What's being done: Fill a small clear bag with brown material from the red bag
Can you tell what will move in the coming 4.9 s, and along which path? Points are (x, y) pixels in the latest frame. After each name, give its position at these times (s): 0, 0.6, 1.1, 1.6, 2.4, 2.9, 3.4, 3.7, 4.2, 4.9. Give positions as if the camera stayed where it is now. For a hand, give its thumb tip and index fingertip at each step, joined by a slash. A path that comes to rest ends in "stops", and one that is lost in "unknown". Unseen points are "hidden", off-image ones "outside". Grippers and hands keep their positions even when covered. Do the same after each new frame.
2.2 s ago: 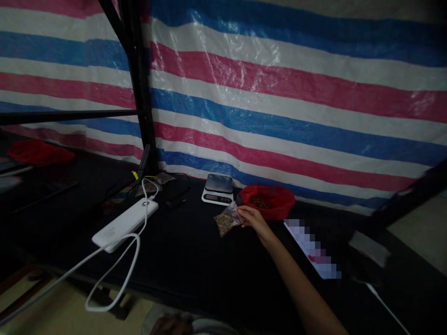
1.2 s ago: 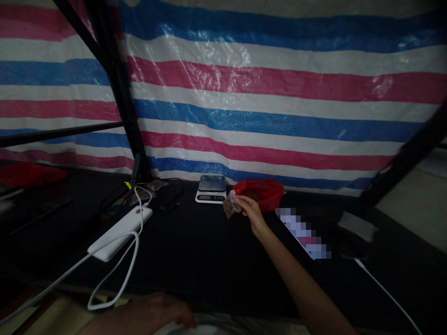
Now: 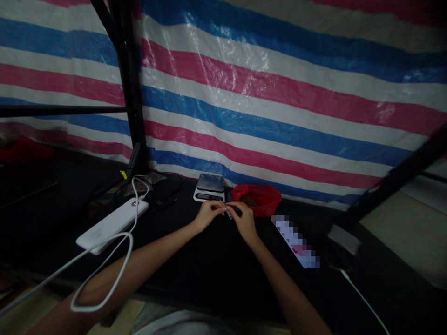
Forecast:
small clear zip bag: (226, 210) (223, 210) (225, 210) (225, 211) (226, 209) (226, 208) (229, 207) (225, 209) (224, 204) (234, 200)
left hand: (228, 208)/(226, 212) (226, 206)/(225, 210) (228, 208)/(227, 211) (227, 207)/(226, 213) (227, 210)/(225, 216) (227, 209)/(228, 220) (227, 216)/(225, 226) (223, 210)/(222, 219) (223, 204)/(224, 206) (227, 204)/(228, 206)
right hand: (228, 207)/(225, 206) (226, 209)/(224, 208) (227, 209)/(226, 209) (227, 210)/(225, 211) (231, 208)/(228, 208) (228, 210)/(227, 210) (236, 205)/(235, 207) (231, 209)/(228, 207) (236, 201)/(232, 198) (243, 197)/(239, 197)

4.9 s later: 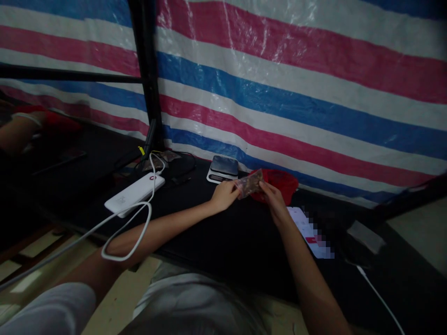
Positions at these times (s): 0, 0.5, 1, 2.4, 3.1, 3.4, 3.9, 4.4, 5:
small clear zip bag: (249, 184) (277, 179) (270, 182) (274, 182) (269, 182) (270, 183) (270, 183) (272, 182) (273, 180)
left hand: (242, 187)/(242, 189) (271, 173)/(272, 180) (252, 184)/(254, 180) (273, 178)/(274, 170) (267, 177)/(264, 174) (268, 175)/(266, 175) (263, 182)/(262, 179) (265, 180)/(262, 178) (266, 178)/(263, 176)
right hand: (260, 182)/(255, 181) (287, 177)/(286, 177) (283, 182)/(284, 179) (283, 181)/(278, 178) (278, 182)/(280, 178) (282, 182)/(278, 181) (280, 181)/(279, 180) (279, 182)/(280, 183) (280, 182)/(280, 183)

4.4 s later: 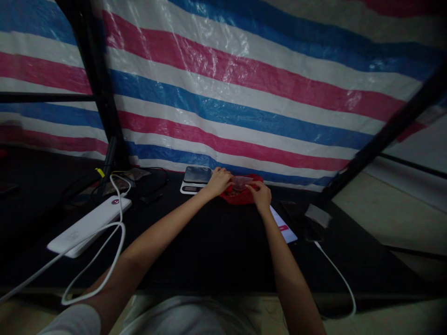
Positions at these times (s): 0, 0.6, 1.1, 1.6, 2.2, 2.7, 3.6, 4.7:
small clear zip bag: (240, 184) (241, 183) (240, 184) (239, 183) (240, 184) (229, 187) (216, 200) (219, 205)
left hand: (234, 183)/(232, 182) (235, 181)/(232, 180) (235, 182)/(232, 181) (236, 183)/(234, 182) (236, 184)/(234, 180) (236, 175)/(237, 178) (215, 199)/(215, 201) (213, 206)/(211, 209)
right hand: (246, 183)/(248, 184) (247, 183)/(248, 184) (245, 183)/(246, 184) (243, 185)/(244, 182) (244, 184)/(244, 184) (236, 187)/(235, 183) (224, 195)/(222, 191) (220, 207)/(220, 212)

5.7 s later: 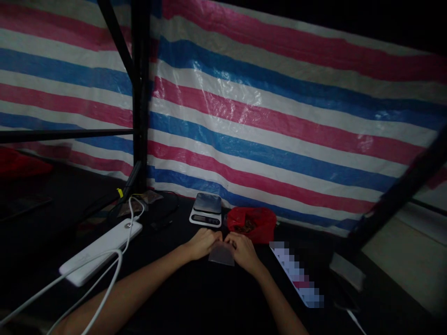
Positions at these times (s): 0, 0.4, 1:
small clear zip bag: (222, 252) (226, 248) (224, 238)
right hand: (226, 243)/(225, 247) (226, 241)/(225, 244) (232, 233)/(230, 233)

